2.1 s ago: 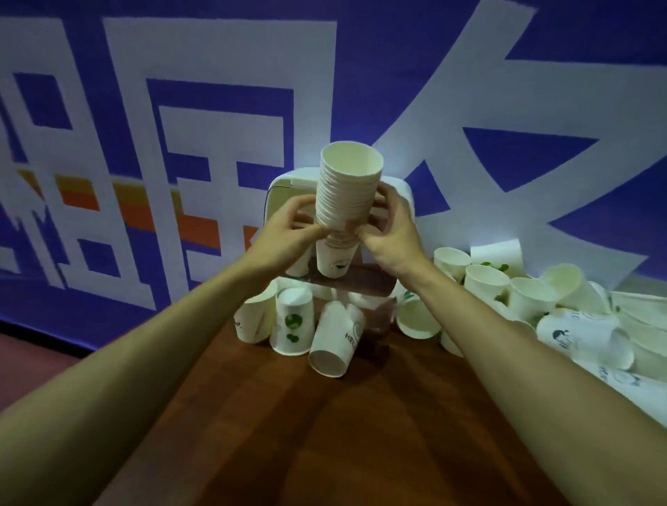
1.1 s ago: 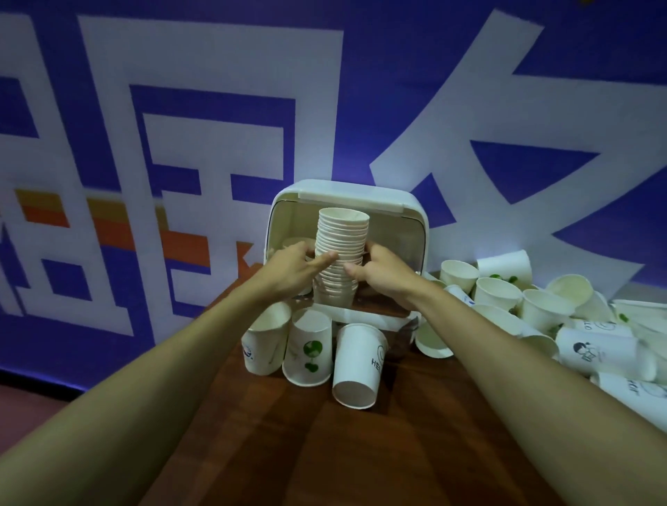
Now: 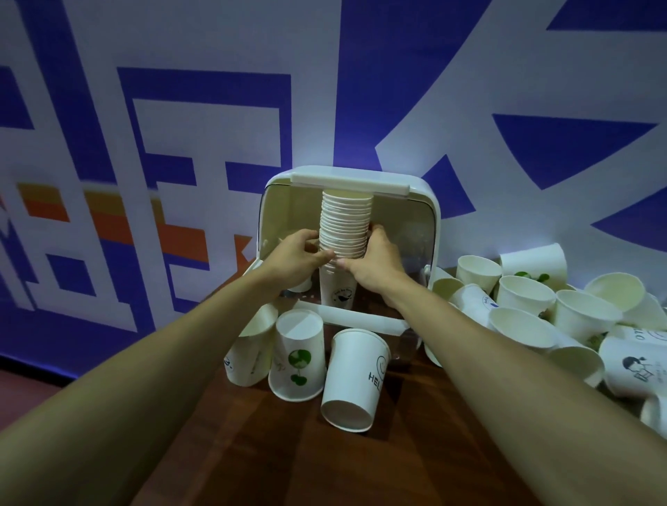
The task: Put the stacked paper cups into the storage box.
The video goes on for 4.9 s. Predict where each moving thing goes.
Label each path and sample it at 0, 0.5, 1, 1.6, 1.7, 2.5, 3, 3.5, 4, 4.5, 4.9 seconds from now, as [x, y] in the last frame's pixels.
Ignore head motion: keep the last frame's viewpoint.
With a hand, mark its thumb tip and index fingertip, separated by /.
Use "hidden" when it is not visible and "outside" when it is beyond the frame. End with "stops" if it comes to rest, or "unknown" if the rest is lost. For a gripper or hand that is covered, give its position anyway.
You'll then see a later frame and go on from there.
stack of paper cups (lower part): [342, 263] [341, 266] [342, 267] [342, 265] [342, 265] [365, 276] [420, 250] [468, 236] [373, 232] [342, 249] [331, 263]
stack of paper cups (upper part): [346, 214] [345, 212] [346, 215] [347, 215] [346, 215] [379, 230] [480, 182] [577, 147] [574, 174] [399, 251] [377, 269]
left hand: [334, 251]/[326, 233] [332, 229]/[324, 218] [339, 233]/[330, 221] [325, 269]/[326, 242] [331, 265]/[327, 238] [371, 285]/[362, 235] [472, 241]/[449, 189] [544, 225]/[507, 141] [427, 207]/[369, 141] [360, 228]/[330, 194] [347, 243]/[323, 221]
right hand: [335, 256]/[361, 223] [342, 205]/[364, 203] [341, 205]/[356, 208] [331, 257]/[352, 234] [331, 255]/[353, 232] [353, 264]/[373, 228] [439, 225]/[467, 183] [532, 194]/[547, 159] [566, 190]/[610, 152] [384, 274]/[414, 219] [365, 279]/[400, 243]

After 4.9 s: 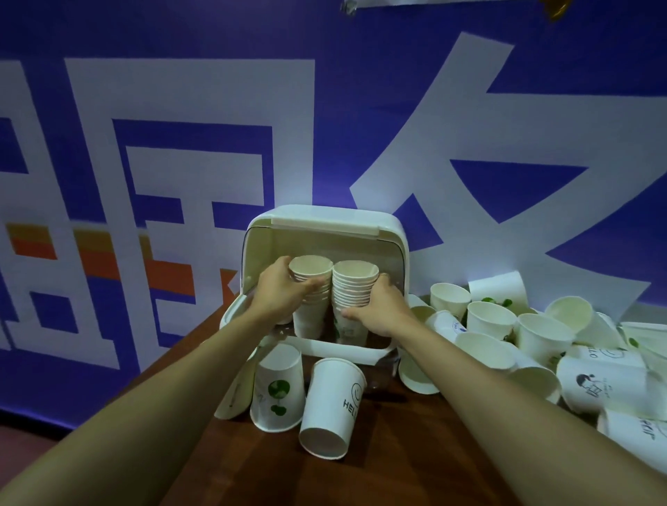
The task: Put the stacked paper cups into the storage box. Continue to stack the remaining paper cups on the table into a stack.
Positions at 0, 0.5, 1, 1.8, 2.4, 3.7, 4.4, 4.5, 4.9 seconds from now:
paper cup with HELLO print: [332, 408] [332, 408] [332, 408] [413, 428] [508, 415] [517, 362] hidden hidden hidden
paper cup with green leaf circles: [278, 388] [278, 388] [278, 388] [305, 391] [449, 453] [458, 382] hidden hidden hidden
paper cup with blue logo: [236, 393] [236, 393] [236, 393] [236, 393] [236, 393] [382, 444] [426, 479] [427, 479] [408, 450]
paper cup with black lettering: [491, 386] [491, 386] [491, 386] [491, 386] hidden hidden [497, 387] [483, 379] [494, 326]
left hand: [324, 276]/[302, 257] [325, 273]/[303, 261] [310, 288]/[314, 272] [288, 403]/[312, 343] outside/[441, 421] [390, 459]/[364, 380] [434, 452]/[389, 352] [439, 458]/[403, 361] [426, 470]/[400, 364]
right hand: [342, 310]/[375, 275] [351, 296]/[361, 292] [365, 297]/[375, 317] [409, 435]/[447, 376] [510, 437]/[511, 389] [488, 396]/[507, 342] [475, 360]/[522, 318] [460, 353]/[505, 315] [532, 307]/[532, 295]

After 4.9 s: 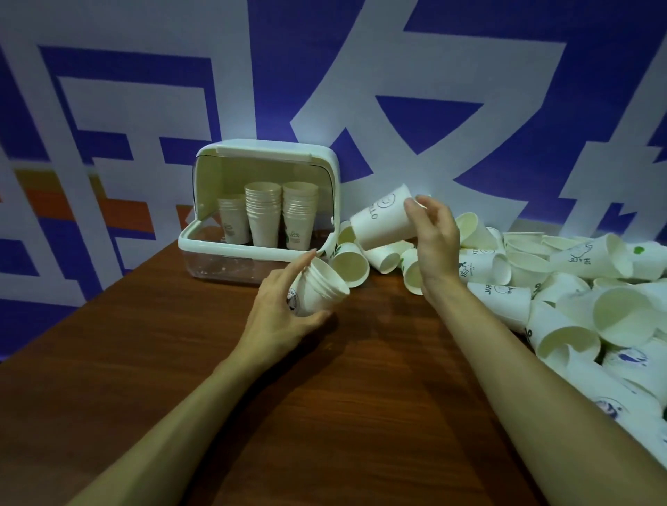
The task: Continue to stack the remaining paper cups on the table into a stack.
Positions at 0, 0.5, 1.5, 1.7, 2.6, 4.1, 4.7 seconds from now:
paper cup with blue logo: [313, 291] [298, 280] [317, 301] [326, 304] [315, 294] [401, 306] [418, 343]
paper cup with black lettering: [502, 305] [502, 305] [502, 305] [502, 305] [502, 305] [444, 279] hidden
left hand: [332, 314]/[314, 245] [319, 298]/[290, 238] [336, 320]/[318, 253] [341, 325]/[323, 251] [332, 319]/[311, 254] [399, 330]/[384, 250] [417, 333]/[398, 259]
right hand: [406, 201]/[414, 198] [317, 244]/[322, 234] [363, 248]/[351, 243] [372, 252]/[362, 245] [406, 225]/[425, 225] [441, 239]/[441, 243] [471, 321]/[458, 289]

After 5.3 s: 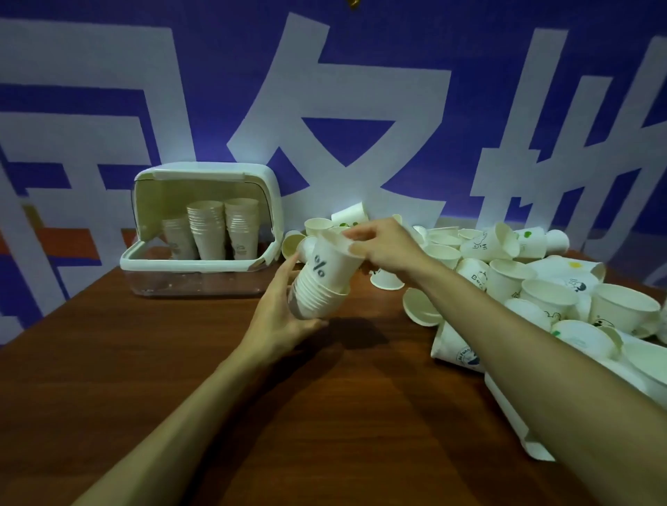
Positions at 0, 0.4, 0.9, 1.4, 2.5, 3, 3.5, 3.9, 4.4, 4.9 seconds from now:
paper cup with blue logo: [311, 298] [309, 319] [331, 297] [367, 337] [367, 339] [399, 348] [399, 321] [428, 363] [461, 367] [392, 353]
paper cup with green print: [422, 306] [418, 303] [399, 231] hidden hidden hidden hidden hidden hidden hidden
paper cup with blue logo: [456, 347] [456, 347] [456, 347] [456, 347] [411, 291] hidden hidden hidden hidden hidden
paper cup with blue logo: [518, 419] [518, 419] [518, 419] [518, 419] [518, 419] [532, 404] [472, 275] [448, 290] hidden hidden
paper cup with blue logo: hidden hidden hidden [601, 412] [601, 412] [601, 412] [601, 412] [601, 412] [582, 393] [462, 230]
left hand: [332, 327]/[305, 251] [331, 322]/[299, 248] [344, 327]/[334, 249] [393, 331]/[376, 251] [393, 345]/[383, 259] [428, 345]/[403, 261] [406, 357]/[402, 281] [462, 362]/[428, 255] [498, 372]/[478, 271] [419, 341]/[387, 255]
right hand: [347, 245]/[338, 236] [408, 292]/[401, 279] [413, 225]/[406, 213] [417, 298]/[425, 295] [391, 283]/[381, 263] [529, 411]/[484, 367] [507, 245]/[496, 261] [454, 262]/[460, 295] [585, 396]/[554, 358] [476, 234]/[480, 233]

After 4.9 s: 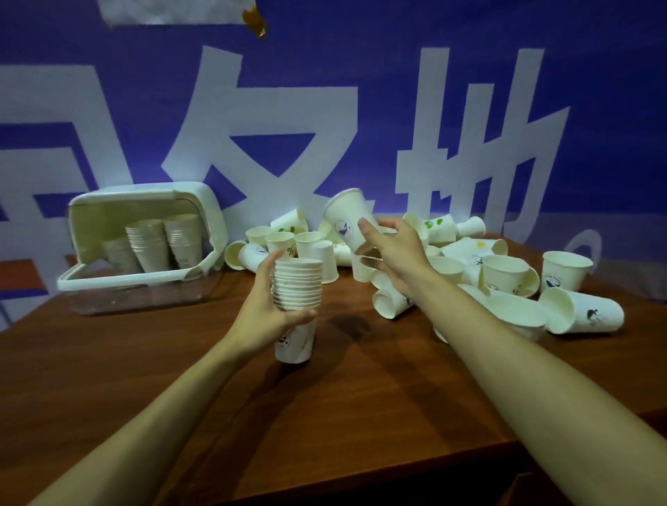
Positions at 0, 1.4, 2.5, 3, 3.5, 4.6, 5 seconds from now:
paper cup with blue logo: [296, 329] [288, 318] [235, 293] [227, 295] [220, 295] [263, 299] [312, 309]
white paper cup: [393, 299] [369, 272] hidden hidden hidden hidden hidden
paper cup with reading girl print: [323, 262] [323, 262] [323, 262] [309, 266] [228, 202] [283, 228] [310, 234]
left hand: [318, 315]/[287, 247] [308, 281]/[283, 241] [256, 261]/[234, 235] [236, 267]/[211, 243] [233, 278]/[203, 250] [297, 266]/[273, 212] [325, 265]/[281, 202]
right hand: [358, 222]/[371, 221] [353, 284]/[378, 247] [293, 244]/[303, 231] [296, 255]/[312, 235] [242, 219]/[257, 209] [326, 240]/[321, 239] [332, 220]/[322, 213]

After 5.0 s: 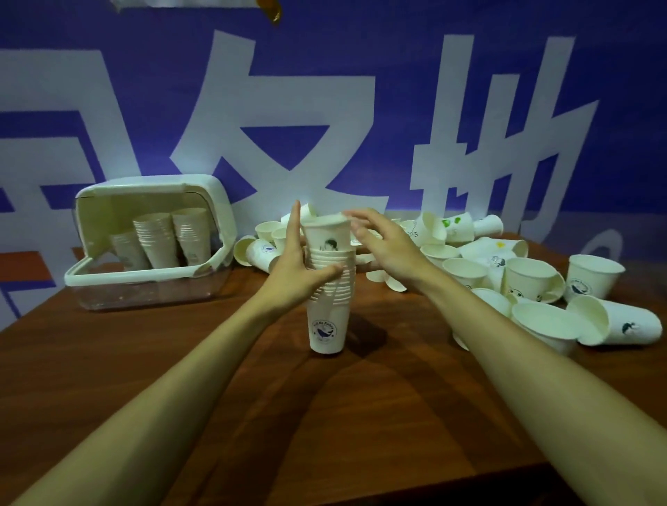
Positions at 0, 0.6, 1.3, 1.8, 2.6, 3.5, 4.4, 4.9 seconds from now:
paper cup with blue logo: [328, 313] [349, 321] [348, 322] [308, 330] [367, 334] [387, 333] [364, 325] [265, 327]
paper cup with green leaves: [482, 313] [482, 313] [458, 318] [387, 225] hidden hidden hidden hidden
paper cup with black drawing: [544, 327] [544, 327] [544, 327] [544, 327] [544, 327] [486, 252] hidden hidden
paper cup with cartoon print: hidden hidden hidden hidden hidden [538, 313] [505, 315] [298, 232]
left hand: [343, 267]/[297, 198] [389, 281]/[365, 236] [385, 277]/[355, 231] [354, 295]/[333, 241] [419, 305]/[406, 252] [437, 313]/[423, 248] [394, 274]/[365, 241] [300, 285]/[277, 244]
right hand: [351, 219]/[340, 212] [432, 281]/[447, 272] [445, 327]/[438, 281] [410, 223]/[414, 194] [483, 296]/[523, 302] [495, 223]/[494, 227] [456, 296]/[479, 254] [302, 193]/[312, 198]

